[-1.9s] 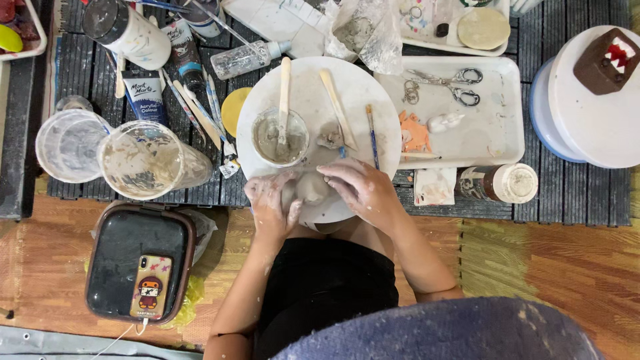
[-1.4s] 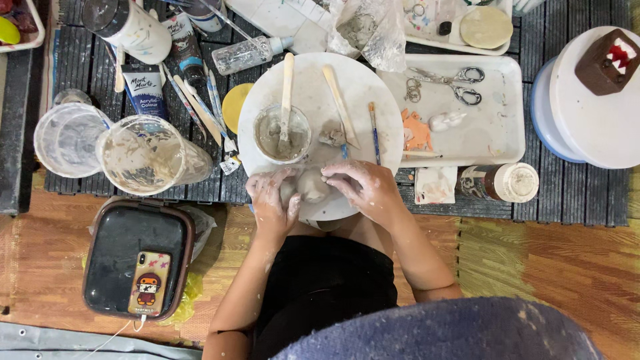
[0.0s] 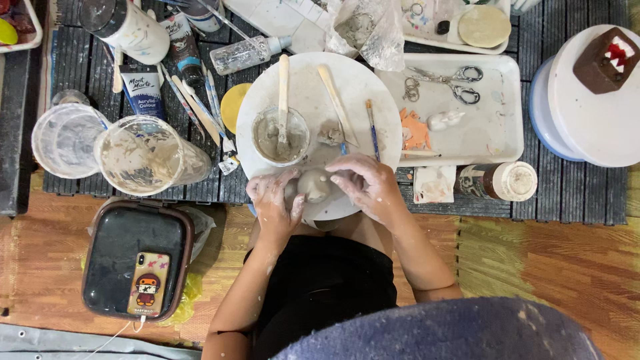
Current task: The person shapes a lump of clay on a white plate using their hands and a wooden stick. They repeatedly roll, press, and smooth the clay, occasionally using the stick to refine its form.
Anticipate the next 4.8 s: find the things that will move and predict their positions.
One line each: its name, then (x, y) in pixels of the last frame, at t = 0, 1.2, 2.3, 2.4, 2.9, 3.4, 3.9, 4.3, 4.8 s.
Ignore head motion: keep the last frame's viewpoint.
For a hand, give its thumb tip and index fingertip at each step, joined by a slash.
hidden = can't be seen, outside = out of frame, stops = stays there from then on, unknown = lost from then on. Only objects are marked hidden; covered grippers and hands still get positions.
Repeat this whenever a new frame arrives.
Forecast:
rounded gray clay figure: (313, 185) (316, 184) (313, 186) (313, 185) (314, 184) (316, 184) (347, 201) stops
left hand: (304, 194)/(294, 171) (298, 189)/(293, 173) (296, 188)/(292, 171) (295, 189)/(293, 171) (294, 187)/(293, 170) (295, 187)/(292, 170) (311, 171)/(307, 162) (334, 140)/(333, 130) (325, 188)/(316, 167)
right hand: (332, 181)/(329, 169) (333, 172)/(327, 165) (333, 189)/(327, 177) (336, 184)/(331, 170) (324, 180)/(323, 169) (343, 150)/(345, 137) (345, 138)/(346, 133) (356, 142)/(362, 138) (369, 144)/(360, 134)

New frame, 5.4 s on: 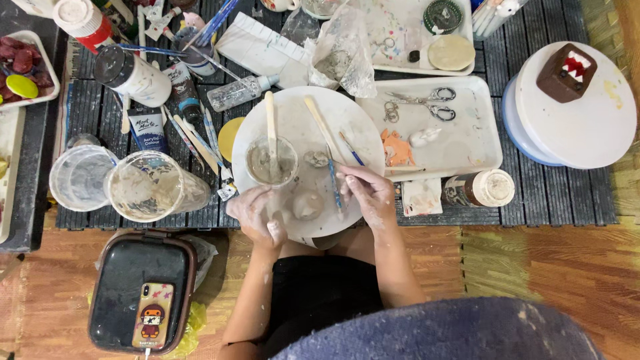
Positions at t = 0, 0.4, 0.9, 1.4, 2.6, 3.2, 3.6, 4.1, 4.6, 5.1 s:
tiny piece of gray clay: (339, 172) (326, 185) (329, 182) (329, 187) (334, 182) (334, 187) (337, 186) (343, 204) (334, 204) (333, 205)
left hand: (272, 215)/(270, 194) (256, 204)/(252, 181) (262, 202)/(255, 182) (261, 202)/(256, 184) (262, 205)/(255, 184) (262, 203)/(255, 184) (266, 202)/(258, 183) (336, 219)/(334, 199) (330, 215)/(329, 199) (327, 213)/(327, 201)
right hand: (349, 180)/(344, 169) (331, 188)/(329, 181) (339, 183)/(334, 178) (333, 192)/(336, 186) (336, 189)/(342, 172) (340, 189)/(345, 182) (340, 191)/(347, 175) (348, 211)/(353, 203) (338, 209)/(341, 202) (334, 209)/(339, 187)

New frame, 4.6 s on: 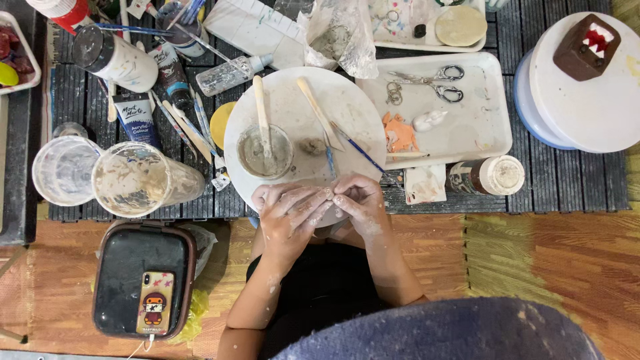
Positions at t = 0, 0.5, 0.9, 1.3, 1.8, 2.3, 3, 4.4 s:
tiny piece of gray clay: (332, 194) (331, 194) (329, 191) (327, 196) (329, 195) (327, 201) (321, 194) (315, 191)
left hand: (327, 206)/(326, 190) (324, 204)/(324, 193) (323, 203)/(320, 192) (325, 205)/(320, 189) (319, 208)/(324, 199) (313, 209)/(323, 203) (279, 198)/(275, 187) (304, 199)/(299, 180)
right hand: (336, 198)/(340, 190) (332, 198)/(337, 174) (339, 193)/(336, 168) (332, 200)/(338, 179) (334, 201)/(331, 189) (332, 206)/(332, 202) (325, 200)/(326, 192) (320, 195)/(322, 187)

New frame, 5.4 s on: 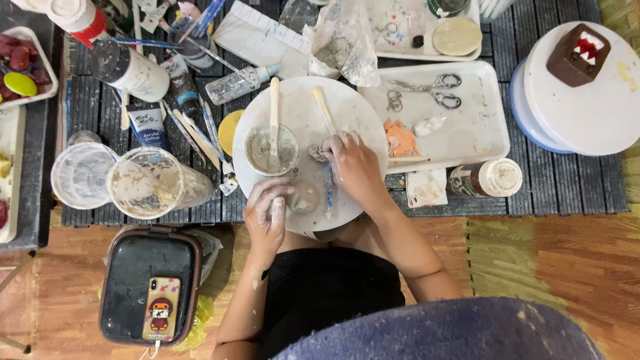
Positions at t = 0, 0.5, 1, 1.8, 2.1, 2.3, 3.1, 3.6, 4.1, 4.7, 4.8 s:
tiny piece of gray clay: hidden (327, 141) (325, 172) (327, 182) (327, 191) (328, 187) (331, 192) (329, 183) (323, 167) (333, 168) (333, 165)
left hand: (284, 196)/(290, 189) (315, 186)/(318, 165) (315, 193)/(316, 175) (319, 199)/(318, 179) (318, 199)/(317, 181) (319, 201)/(318, 182) (311, 198)/(309, 179) (285, 197)/(275, 183) (310, 217)/(300, 181) (313, 223)/(307, 185) (316, 221)/(306, 186)
right hand: (327, 151)/(330, 142) (326, 140)/(329, 137) (330, 176)/(324, 167) (332, 182)/(325, 179) (330, 195)/(330, 186) (333, 188)/(328, 181) (342, 184)/(336, 182) (335, 182)/(334, 177) (324, 167)/(327, 162) (330, 170)/(342, 163) (332, 167)/(338, 161)

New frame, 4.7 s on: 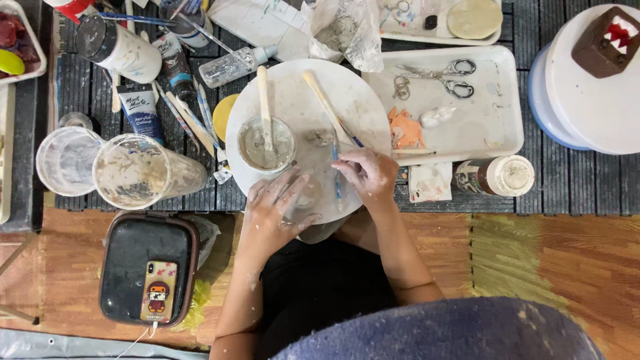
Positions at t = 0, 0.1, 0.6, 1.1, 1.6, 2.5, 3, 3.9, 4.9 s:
tiny piece of gray clay: (335, 161) (334, 158) (342, 155) (373, 163) (362, 179) (343, 184) (337, 182) (333, 178) (343, 186)
left hand: (312, 217)/(306, 178) (315, 215)/(305, 180) (318, 225)/(297, 187) (280, 228)/(242, 203) (290, 215)/(259, 190) (297, 210)/(274, 183) (300, 212)/(280, 185) (298, 207)/(280, 185) (303, 208)/(290, 188)
right hand: (332, 163)/(345, 156) (333, 160)/(340, 154) (345, 155)/(354, 150) (375, 167)/(382, 156) (360, 182)/(375, 175) (348, 183)/(349, 178) (341, 185)/(344, 178) (345, 183)/(341, 175) (349, 188)/(362, 156)

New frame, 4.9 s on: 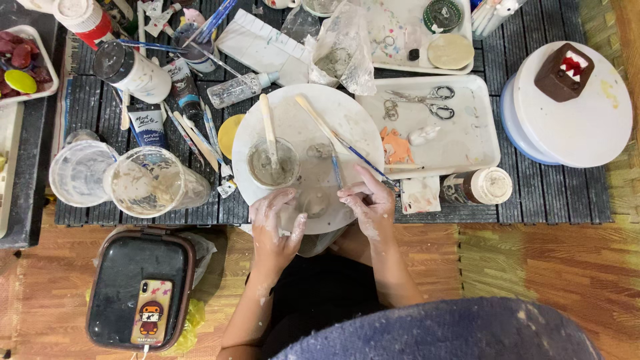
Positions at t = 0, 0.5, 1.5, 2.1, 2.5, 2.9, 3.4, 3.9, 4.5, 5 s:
tiny piece of gray clay: (340, 195) (342, 202) (327, 208) (329, 208) (330, 209) (334, 209) (330, 211) stops
left hand: (304, 215)/(292, 195) (330, 218)/(330, 199) (326, 216)/(322, 205) (329, 216)/(322, 204) (333, 217)/(327, 208) (332, 219)/(327, 210) (330, 218)/(325, 209) (330, 212)/(323, 211) (327, 213)/(320, 210) (325, 216)/(319, 206)
right hand: (346, 197)/(357, 167) (343, 204)/(351, 195) (333, 214)/(335, 205) (337, 213)/(333, 206) (335, 213)/(334, 211) (340, 207)/(332, 208) (334, 211)/(332, 210) (332, 213)/(329, 206) stops

